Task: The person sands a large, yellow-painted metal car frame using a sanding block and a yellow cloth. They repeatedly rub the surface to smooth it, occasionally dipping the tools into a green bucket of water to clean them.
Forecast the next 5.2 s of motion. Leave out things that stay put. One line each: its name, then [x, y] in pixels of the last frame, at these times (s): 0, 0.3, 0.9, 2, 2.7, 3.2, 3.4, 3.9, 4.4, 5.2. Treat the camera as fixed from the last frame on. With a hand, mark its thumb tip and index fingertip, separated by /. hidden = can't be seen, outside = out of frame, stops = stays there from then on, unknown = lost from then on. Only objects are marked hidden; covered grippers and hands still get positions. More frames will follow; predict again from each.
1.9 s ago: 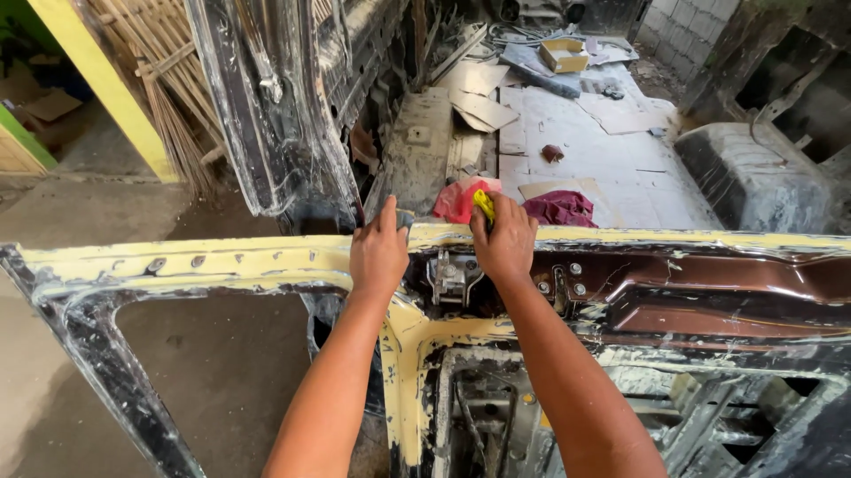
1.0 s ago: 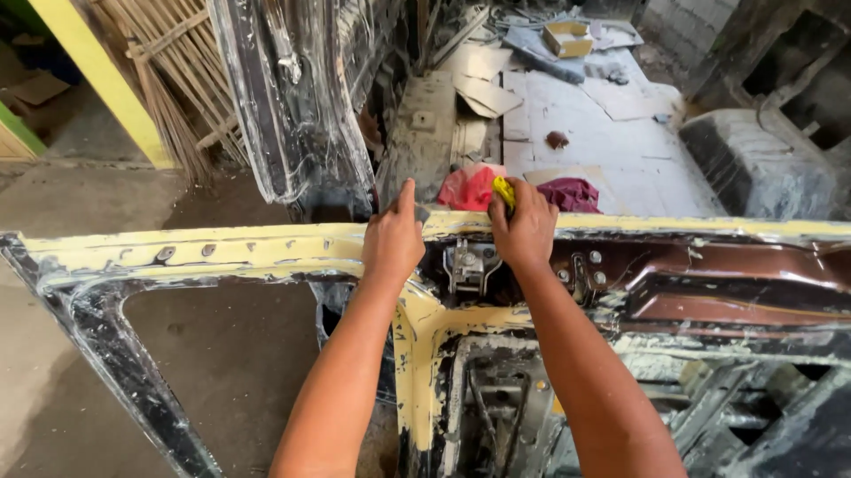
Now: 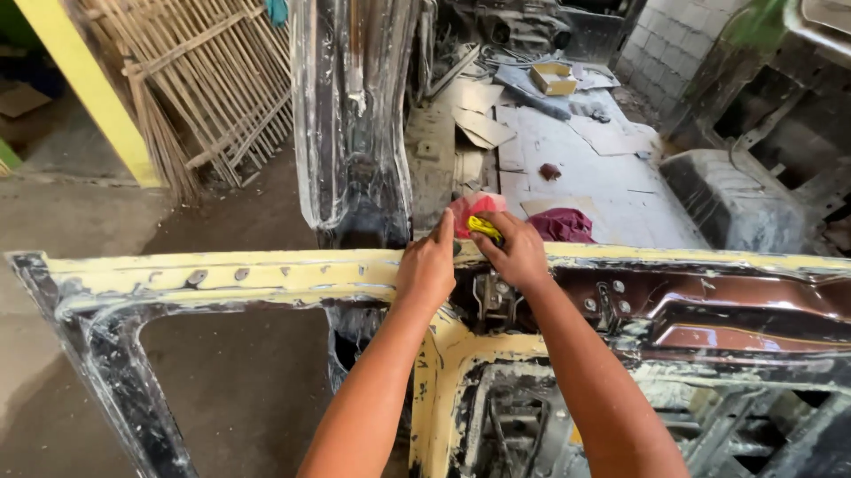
small gray sanding block: [455, 247] [456, 241] [454, 236] [453, 244] [455, 242] [452, 232] [451, 240] [455, 245] [455, 235] [455, 213]
left hand: [440, 261]/[441, 210] [442, 254]/[442, 210] [444, 248]/[439, 207] [447, 254]/[443, 213] [449, 249]/[443, 204] [449, 244]/[444, 208] [444, 248]/[445, 197] [448, 254]/[452, 206] [450, 244]/[460, 212] [460, 204]/[452, 184]
right hand: [474, 237]/[481, 220] [478, 234]/[484, 216] [481, 230]/[488, 212] [483, 230]/[492, 211] [483, 228]/[494, 209] [484, 231]/[494, 212] stops

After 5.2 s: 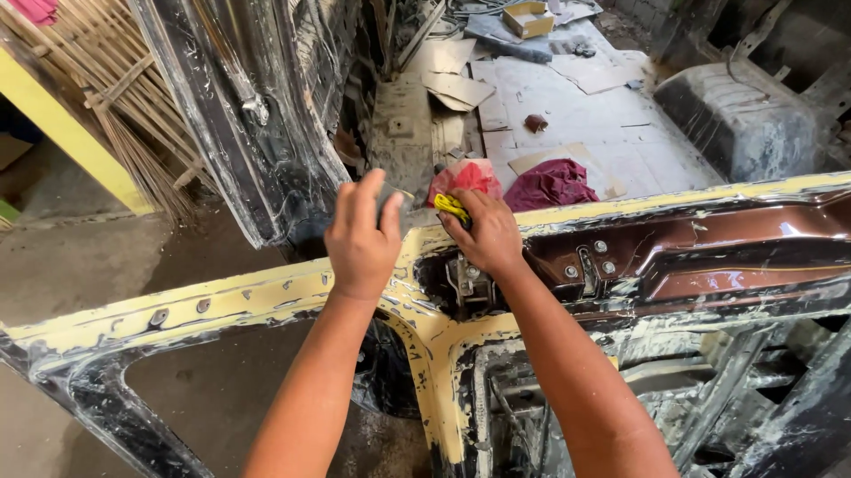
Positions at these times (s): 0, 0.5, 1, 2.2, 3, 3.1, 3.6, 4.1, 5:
left hand: [396, 195]/[381, 176] [409, 235]/[414, 213] [410, 239]/[413, 219] [414, 241]/[414, 236] [412, 241]/[418, 222] stops

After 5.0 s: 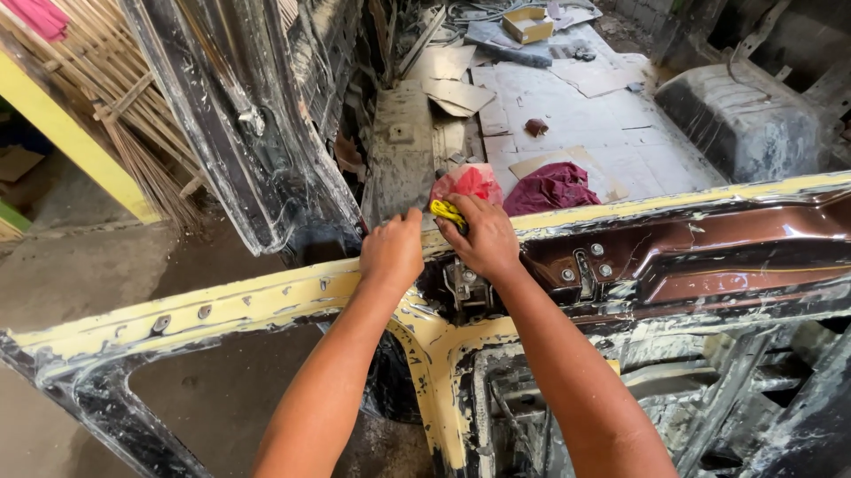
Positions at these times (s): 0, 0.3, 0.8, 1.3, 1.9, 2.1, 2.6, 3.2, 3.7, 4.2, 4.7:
left hand: [408, 245]/[411, 220] [407, 241]/[410, 219] [405, 239]/[409, 219] [426, 236]/[421, 209] [408, 244]/[406, 217] [407, 244]/[408, 222] [405, 245]/[405, 226] [405, 248]/[405, 228] [406, 241]/[410, 227] stops

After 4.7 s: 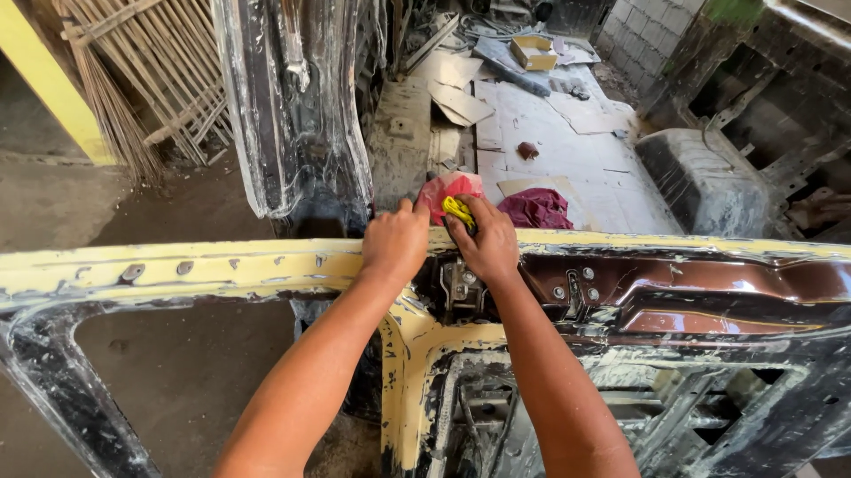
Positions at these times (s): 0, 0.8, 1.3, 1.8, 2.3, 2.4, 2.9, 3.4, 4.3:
small gray sanding block: hidden hidden hidden [421, 194] hidden hidden hidden hidden [345, 248]
yellow tool bunched with dark sandpaper: [457, 211] [457, 209] [458, 211] [459, 211] [459, 210] [458, 211] [461, 207] [462, 210] [391, 214]
left hand: [413, 228]/[416, 224] [410, 231]/[415, 227] [413, 227]/[418, 219] [432, 191]/[422, 186] [420, 226]/[430, 224] [428, 228]/[438, 226] [426, 226]/[431, 225] [409, 229]/[415, 221] [362, 232]/[350, 234]
right hand: [449, 217]/[458, 199] [449, 216]/[458, 198] [449, 217]/[458, 198] [451, 218]/[459, 200] [451, 218]/[461, 199] [454, 221]/[461, 198] [454, 215]/[464, 197] [455, 217]/[465, 198] [382, 214]/[399, 213]

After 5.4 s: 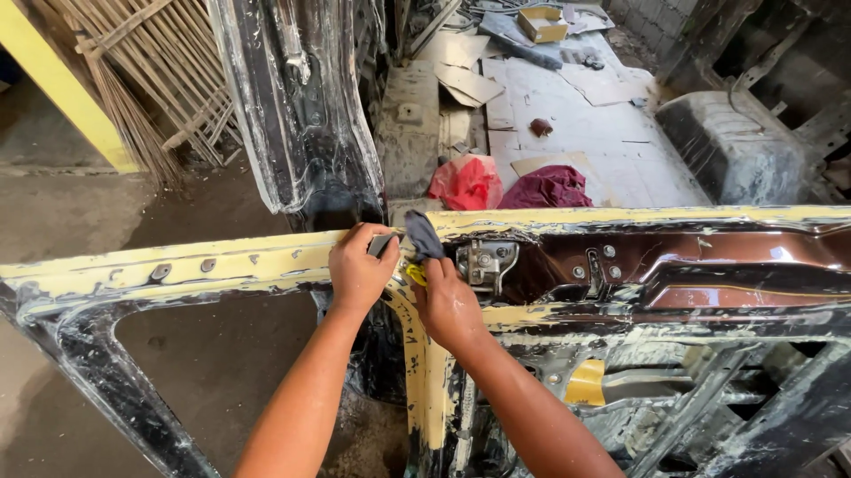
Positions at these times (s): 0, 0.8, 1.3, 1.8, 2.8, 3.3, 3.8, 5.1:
small gray sanding block: [380, 244] [374, 242] [420, 233] hidden hidden hidden [433, 230] [447, 234]
yellow tool bunched with dark sandpaper: [418, 270] [399, 268] [443, 311] [526, 192] stops
left hand: [396, 237]/[386, 232] [389, 233]/[381, 230] [426, 234]/[419, 225] [432, 227]/[424, 216] [435, 231]/[446, 220] [430, 227]/[440, 217] [452, 270]/[436, 233] [458, 282]/[448, 234]
right hand: [417, 287]/[428, 271] [398, 277]/[403, 255] [462, 324]/[447, 309] [522, 199]/[535, 184] stops

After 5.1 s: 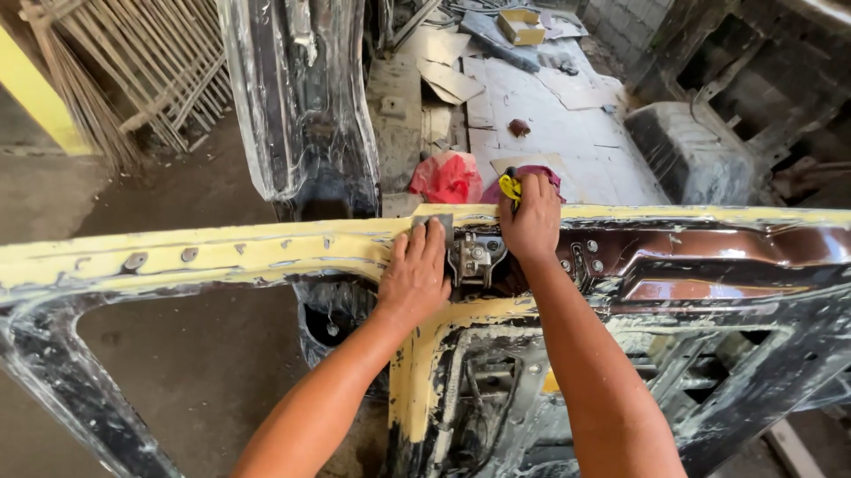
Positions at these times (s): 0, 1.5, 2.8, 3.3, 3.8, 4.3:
small gray sanding block: [433, 226] [390, 250] [384, 223] [389, 218] [415, 214] [407, 225]
left hand: [441, 273]/[435, 226] [397, 276]/[395, 251] [428, 278]/[403, 225] [430, 275]/[405, 225] [435, 270]/[425, 213] [432, 283]/[419, 225]

